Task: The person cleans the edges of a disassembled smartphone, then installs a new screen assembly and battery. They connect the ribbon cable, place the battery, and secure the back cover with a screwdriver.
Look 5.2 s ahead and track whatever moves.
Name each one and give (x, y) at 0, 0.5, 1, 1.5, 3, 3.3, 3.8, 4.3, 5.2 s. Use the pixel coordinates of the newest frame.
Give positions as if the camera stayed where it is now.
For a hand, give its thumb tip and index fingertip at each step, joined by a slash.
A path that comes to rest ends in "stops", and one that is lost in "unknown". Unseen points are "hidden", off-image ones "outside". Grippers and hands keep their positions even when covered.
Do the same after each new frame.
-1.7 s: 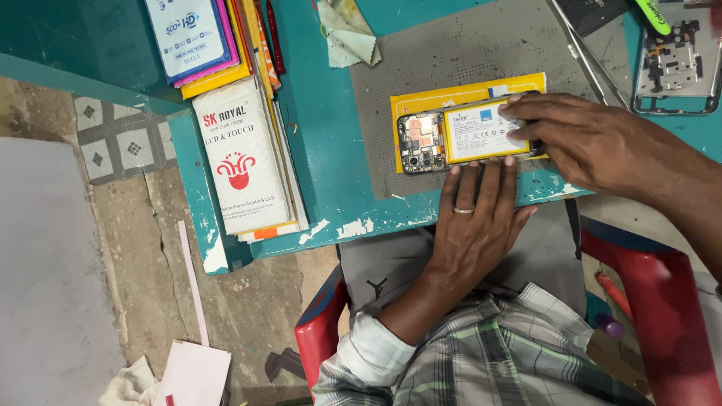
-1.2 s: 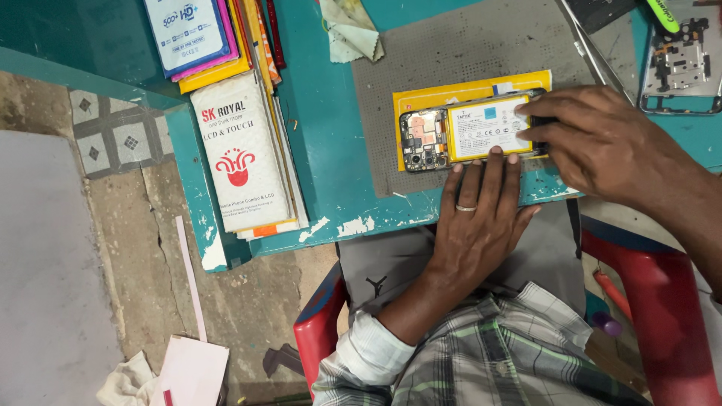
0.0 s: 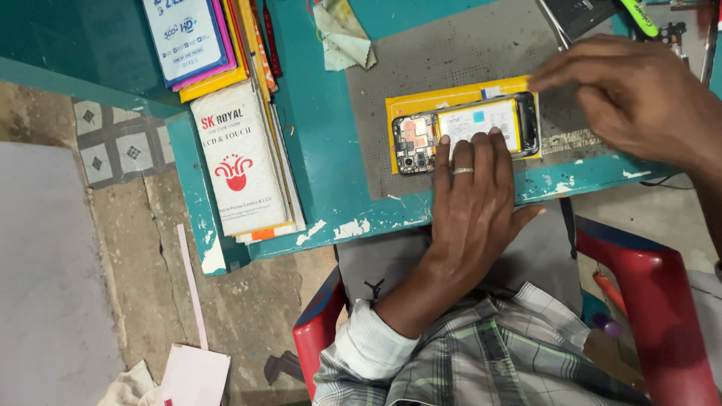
opened smartphone with battery: (466, 135) (466, 135) (466, 135) (466, 135) (467, 99) (466, 85) (456, 84) stops
left hand: (536, 212)/(493, 132) (535, 215)/(500, 125) (510, 215)/(470, 152) (521, 225)/(471, 163) (437, 143)/(393, 86) (431, 132)/(396, 84) (414, 125)/(377, 80) stops
right hand: (589, 93)/(547, 82) (539, 164)/(515, 131) (554, 152)/(531, 134) (513, 174)/(496, 148) (517, 123)/(529, 92) (482, 139)/(472, 115) (459, 139)/(434, 116) (451, 135)/(434, 115) (455, 141)/(432, 116)

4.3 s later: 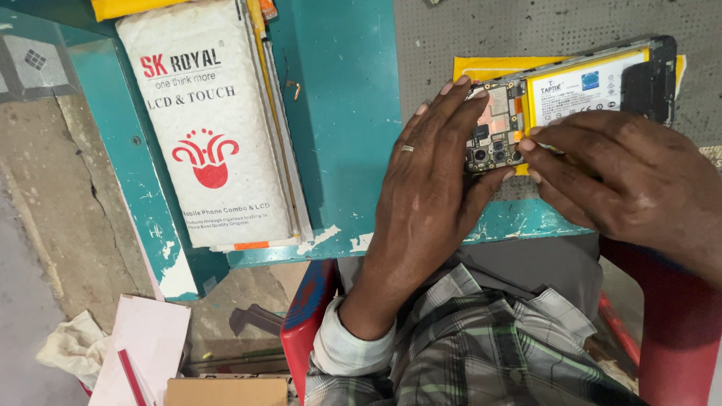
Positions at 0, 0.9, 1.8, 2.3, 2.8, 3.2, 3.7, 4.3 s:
opened smartphone with battery: (566, 107) (564, 103) (567, 98) (569, 97) (573, 95) (575, 94) (571, 99) (563, 106)
left hand: (509, 170)/(476, 103) (506, 169)/(478, 101) (509, 166)/(479, 102) (509, 168)/(481, 98) (515, 166)/(484, 96) (519, 166)/(488, 95) (521, 167)/(491, 96) (512, 162)/(522, 122)
right hand: (544, 179)/(530, 151) (544, 183)/(525, 149) (560, 166)/(528, 149) (573, 155)/(523, 143) (578, 159)/(526, 146) (568, 155)/(532, 136) (572, 152)/(537, 136) (589, 163)/(622, 66)

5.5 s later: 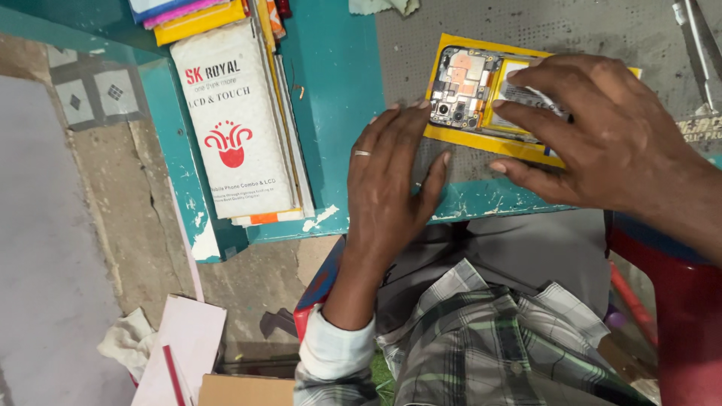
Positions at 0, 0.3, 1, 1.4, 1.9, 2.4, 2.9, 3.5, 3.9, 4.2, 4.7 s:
left hand: (443, 153)/(424, 106) (431, 149)/(405, 106) (428, 151)/(402, 105) (430, 156)/(403, 108) (458, 164)/(448, 107) (453, 143)/(461, 105) (455, 152)/(457, 108) (452, 155)/(459, 108) (460, 180)/(444, 103) (447, 177)/(382, 97) (445, 170)/(371, 90)
right hand: (505, 167)/(511, 106) (483, 166)/(477, 117) (460, 154)/(483, 116) (473, 157)/(483, 105) (485, 149)/(487, 91) (475, 163)/(488, 106) (513, 149)/(501, 101) (517, 157)/(511, 137) (516, 156)/(494, 114) (500, 148)/(485, 112) (497, 137)/(494, 111)

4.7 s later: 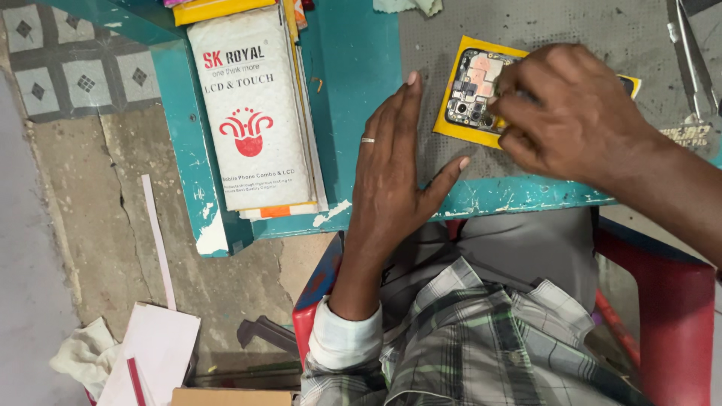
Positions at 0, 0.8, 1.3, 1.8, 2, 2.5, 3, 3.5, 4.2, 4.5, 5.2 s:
left hand: (468, 158)/(409, 78) (470, 162)/(410, 83) (475, 160)/(419, 84) (475, 157)/(417, 79) (472, 158)/(414, 80) (474, 157)/(414, 77) (524, 168)/(492, 89) (528, 150)/(496, 78) (541, 150)/(554, 87) (538, 150)/(548, 82) (534, 153)/(543, 86)
right hand: (509, 132)/(508, 108) (496, 139)/(506, 117) (511, 135)/(515, 116) (566, 112)/(530, 102) (562, 110)/(539, 82) (516, 118)/(519, 76) (553, 112)/(537, 71) (587, 161)/(635, 104) (578, 142)/(588, 103) (596, 118)/(635, 69) (610, 116)/(623, 101)

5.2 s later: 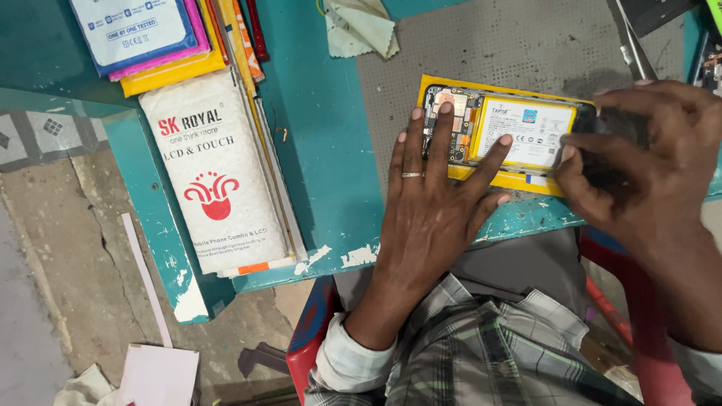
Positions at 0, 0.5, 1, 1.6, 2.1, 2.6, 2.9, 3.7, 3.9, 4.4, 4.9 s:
opened smartphone with battery: (508, 133) (508, 133) (508, 133) (507, 128) (512, 129) (509, 129) (516, 135) (522, 134) (519, 134) (531, 134) (528, 130)
yellow padded envelope: (508, 138) (508, 138) (508, 138) (509, 131) (513, 132) (510, 132) (516, 137) (522, 138) (519, 136) (530, 138) (528, 133)
left hand: (507, 199)/(508, 137) (505, 199)/(502, 135) (505, 198)/(501, 133) (510, 203)/(501, 135) (511, 208)/(498, 142) (514, 208)/(497, 151) (521, 215)/(509, 146) (514, 224)/(460, 186) (520, 232)/(452, 148) (497, 239)/(477, 149) (490, 246)/(491, 140)
right hand: (576, 154)/(586, 140) (571, 180)/(568, 147) (578, 175)/(567, 150) (551, 148)/(541, 107) (510, 130)/(482, 97) (501, 138)/(487, 105) (502, 137)/(484, 108) (499, 141)/(483, 111) (496, 148)/(486, 116) (526, 150)/(508, 126) (514, 161)/(507, 142)

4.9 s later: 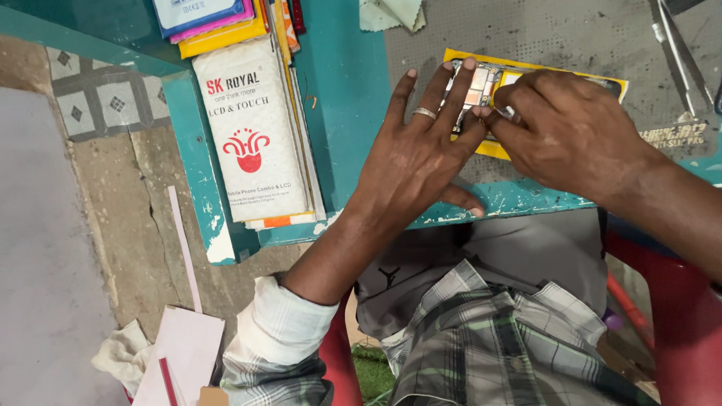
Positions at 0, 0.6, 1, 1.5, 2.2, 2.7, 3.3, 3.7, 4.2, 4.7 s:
left hand: (475, 213)/(480, 111) (475, 212)/(470, 114) (468, 242)/(432, 104) (467, 241)/(419, 114) stops
right hand: (504, 134)/(497, 115) (505, 129)/(482, 108) (497, 142)/(475, 121) (482, 145)/(477, 129) (496, 137)/(482, 113) (488, 133)/(492, 117) (510, 127)/(496, 103) (508, 103)/(503, 86) (500, 105)/(497, 94) (510, 102)/(506, 83)

